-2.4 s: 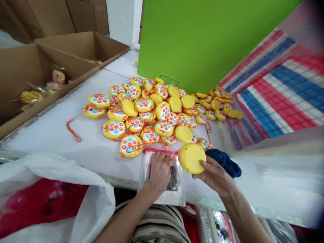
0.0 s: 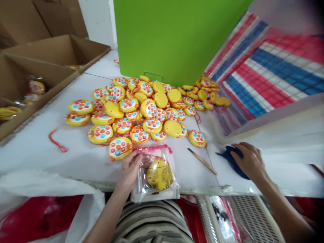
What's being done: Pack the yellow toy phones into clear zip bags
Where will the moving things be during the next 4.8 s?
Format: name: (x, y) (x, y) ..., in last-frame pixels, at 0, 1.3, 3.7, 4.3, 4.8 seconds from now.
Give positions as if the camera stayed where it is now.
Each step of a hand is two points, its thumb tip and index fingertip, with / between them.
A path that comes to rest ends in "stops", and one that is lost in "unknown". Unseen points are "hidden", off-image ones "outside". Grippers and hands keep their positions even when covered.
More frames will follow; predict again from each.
yellow toy phone: (159, 174) (157, 177) (155, 172) (154, 188) outside
clear zip bag: (157, 174) (154, 176) (157, 171) (153, 185) outside
dark blue cloth: (235, 161) (242, 164) stops
left hand: (144, 153)/(143, 154) (146, 155)/(147, 154) (138, 166)/(137, 167) (121, 170)/(121, 174) (155, 170)/(158, 161)
right hand: (228, 149)/(225, 145) (151, 155)/(148, 156) (167, 150)/(172, 156) (167, 153)/(171, 160) (170, 134)/(168, 121)

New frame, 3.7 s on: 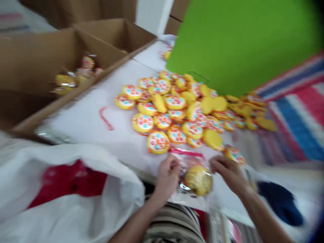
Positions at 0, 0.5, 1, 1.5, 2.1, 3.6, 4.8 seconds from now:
yellow toy phone: (198, 180) (210, 200) (95, 62) hidden hidden hidden hidden
yellow toy phone: (213, 139) (213, 139) (211, 137) (215, 157) (209, 167) (219, 184) (208, 162)
clear zip bag: (194, 178) (206, 197) (96, 60) hidden hidden hidden hidden
clear zip bag: hidden hidden (199, 181) (199, 181) (199, 181) (197, 181) (216, 192)
left hand: (182, 168)/(181, 169) (183, 170)/(180, 173) (204, 179)/(207, 172) (193, 171)/(195, 166) (194, 167)/(195, 165) (191, 167)/(195, 166) (193, 156)/(189, 157)
right hand: (215, 162)/(215, 170) (221, 167)/(221, 175) (212, 144)/(213, 131) (231, 156)/(224, 148) (214, 179)/(215, 156) (238, 194)/(219, 176) (222, 164)/(213, 160)

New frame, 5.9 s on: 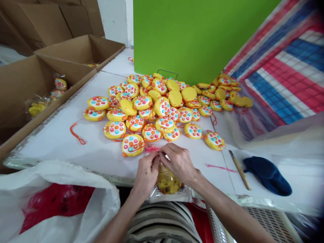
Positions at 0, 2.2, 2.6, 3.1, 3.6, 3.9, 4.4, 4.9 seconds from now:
yellow toy phone: (215, 140) (210, 139) (213, 132) (196, 141) (190, 135) (197, 115) (185, 153) (186, 154)
left hand: (160, 156)/(166, 156) (174, 174)/(178, 168) (170, 165)/(173, 157) (170, 164)/(173, 156) (172, 163)/(173, 157) (171, 163)/(172, 162) (172, 161)/(170, 152) (168, 160)/(169, 144)
right hand: (162, 152)/(161, 155) (208, 137)/(211, 133) (214, 129)/(207, 126) (206, 135)/(194, 132) (193, 135)/(189, 128) (204, 116)/(201, 107) (189, 154)/(190, 151) (191, 157)/(190, 152)

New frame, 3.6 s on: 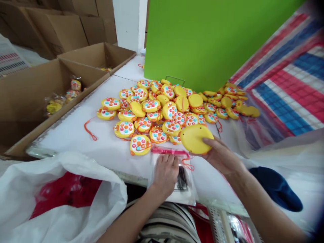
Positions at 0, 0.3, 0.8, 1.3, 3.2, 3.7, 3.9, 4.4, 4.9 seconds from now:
yellow toy phone: (196, 139) (206, 121) (192, 163) (193, 164) hidden hidden hidden (209, 156) (222, 151)
left hand: (177, 165)/(178, 159) (176, 166)/(177, 165) (177, 164)/(175, 155) (173, 163)/(175, 147) (177, 168)/(175, 157) (178, 158)/(179, 157) (179, 164)/(175, 152) (172, 161)/(177, 161) (176, 164)/(180, 164)
right hand: (200, 138)/(196, 131) (212, 120)/(209, 112) (195, 158)/(196, 155) (197, 160)/(196, 156) unknown

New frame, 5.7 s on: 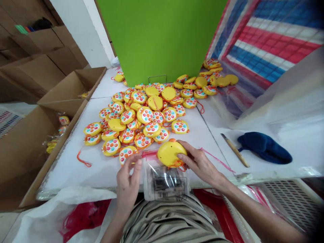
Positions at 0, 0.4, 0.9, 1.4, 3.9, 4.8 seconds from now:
yellow toy phone: (172, 154) (174, 197) (173, 192) (172, 184) hidden hidden
yellow toy phone: (180, 126) (180, 126) (180, 126) (180, 126) (180, 129) (176, 154)
clear zip bag: (165, 178) (170, 191) (170, 188) (168, 180) hidden hidden
left hand: (143, 162)/(144, 158) (159, 166)/(161, 169) (157, 170)/(158, 169) (160, 160)/(160, 164) (152, 164)/(152, 156) (166, 164)/(167, 163)
right hand: (177, 155)/(174, 143) (171, 184)/(172, 182) unknown

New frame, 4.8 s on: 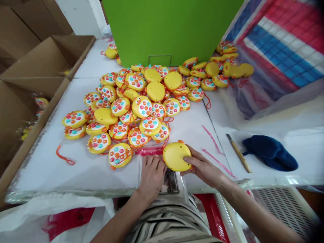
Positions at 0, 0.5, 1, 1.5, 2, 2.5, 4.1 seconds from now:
yellow toy phone: (177, 156) (176, 166) (166, 159) (170, 190) (169, 188) (169, 184) hidden
pink adhesive backing strip: hidden hidden hidden hidden hidden (209, 149) (198, 130)
left hand: (164, 166)/(164, 165) (164, 167)/(168, 163) (158, 174)/(164, 173) (153, 156)/(154, 160) (157, 162)/(163, 163) (152, 161)/(155, 164) (151, 171)/(152, 161)
right hand: (183, 157)/(176, 143) (183, 173)/(173, 151) (175, 165)/(169, 148) (170, 171)/(171, 173) (158, 160)/(155, 162) (221, 151)/(223, 155) (172, 118)/(168, 100)

